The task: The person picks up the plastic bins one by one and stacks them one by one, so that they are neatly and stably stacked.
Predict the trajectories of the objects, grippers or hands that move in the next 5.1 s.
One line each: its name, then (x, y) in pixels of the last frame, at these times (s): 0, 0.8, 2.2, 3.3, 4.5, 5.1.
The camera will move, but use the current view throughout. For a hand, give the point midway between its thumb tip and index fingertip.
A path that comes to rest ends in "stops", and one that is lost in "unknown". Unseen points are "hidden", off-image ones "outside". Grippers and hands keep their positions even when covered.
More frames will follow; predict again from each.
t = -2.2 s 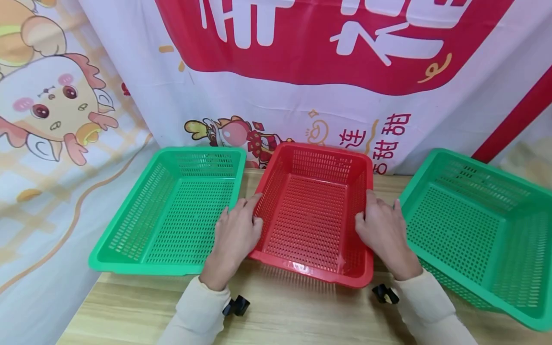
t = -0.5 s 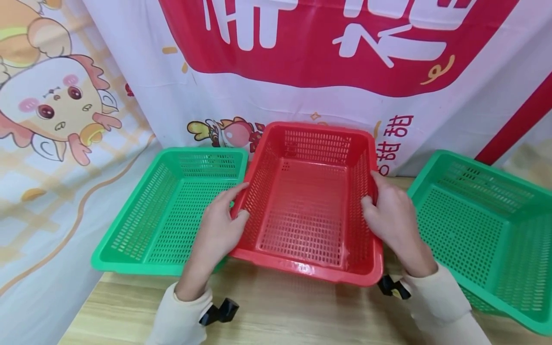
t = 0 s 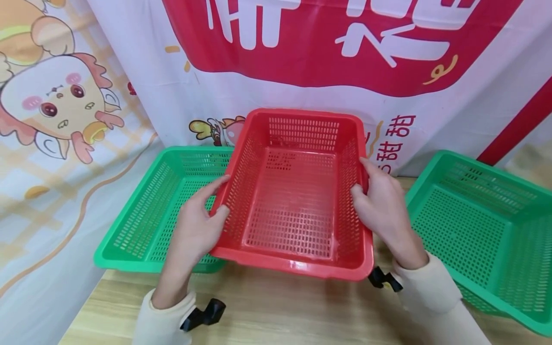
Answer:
red plastic basket: (295, 195) (242, 188) (166, 198) (180, 206) (183, 211) (184, 212)
green plastic basket: (175, 209) (175, 209) (175, 209) (175, 209) (175, 209) (176, 277)
left hand: (227, 191) (160, 182) (84, 188) (109, 202) (114, 209) (116, 212)
right hand: (352, 168) (305, 155) (221, 171) (225, 187) (230, 193) (230, 194)

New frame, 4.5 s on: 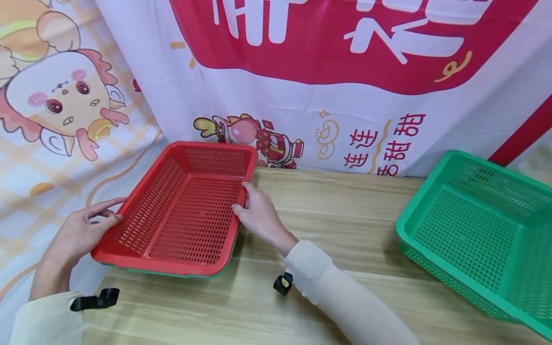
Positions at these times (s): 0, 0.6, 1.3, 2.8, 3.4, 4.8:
red plastic basket: (187, 210) (188, 210) (188, 210) (238, 209) (271, 210) (310, 203)
green plastic basket: (179, 276) (181, 276) (178, 275) (224, 274) (262, 276) (305, 263)
left hand: (119, 207) (120, 210) (122, 206) (173, 206) (207, 208) (248, 199)
right hand: (235, 192) (234, 193) (232, 191) (283, 191) (318, 194) (356, 184)

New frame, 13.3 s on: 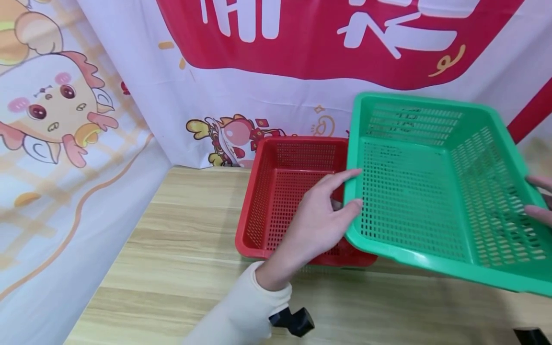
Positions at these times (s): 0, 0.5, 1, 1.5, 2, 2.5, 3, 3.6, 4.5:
green plastic basket: (431, 190) (380, 181) (334, 176) (318, 180) (311, 191) (310, 194) (308, 197) (307, 200) (305, 201)
left hand: (357, 184) (307, 179) (261, 176) (244, 183) (241, 193) (243, 196) (244, 200) (244, 204) (244, 209)

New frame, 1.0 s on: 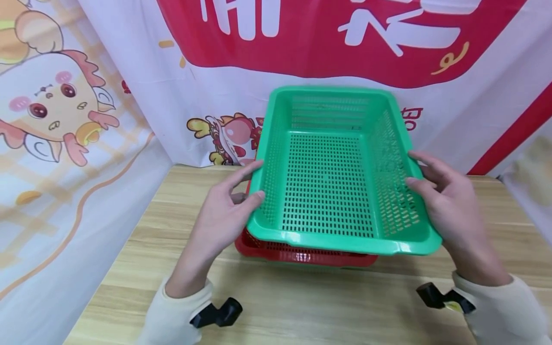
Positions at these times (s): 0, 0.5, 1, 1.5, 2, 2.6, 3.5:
green plastic basket: (334, 175) (318, 180) (311, 191) (310, 194) (308, 196) (307, 199) (305, 200)
left hand: (260, 176) (244, 182) (240, 192) (243, 196) (244, 199) (244, 204) (244, 208)
right hand: (405, 162) (381, 166) (369, 177) (366, 181) (363, 188) (361, 192) (357, 197)

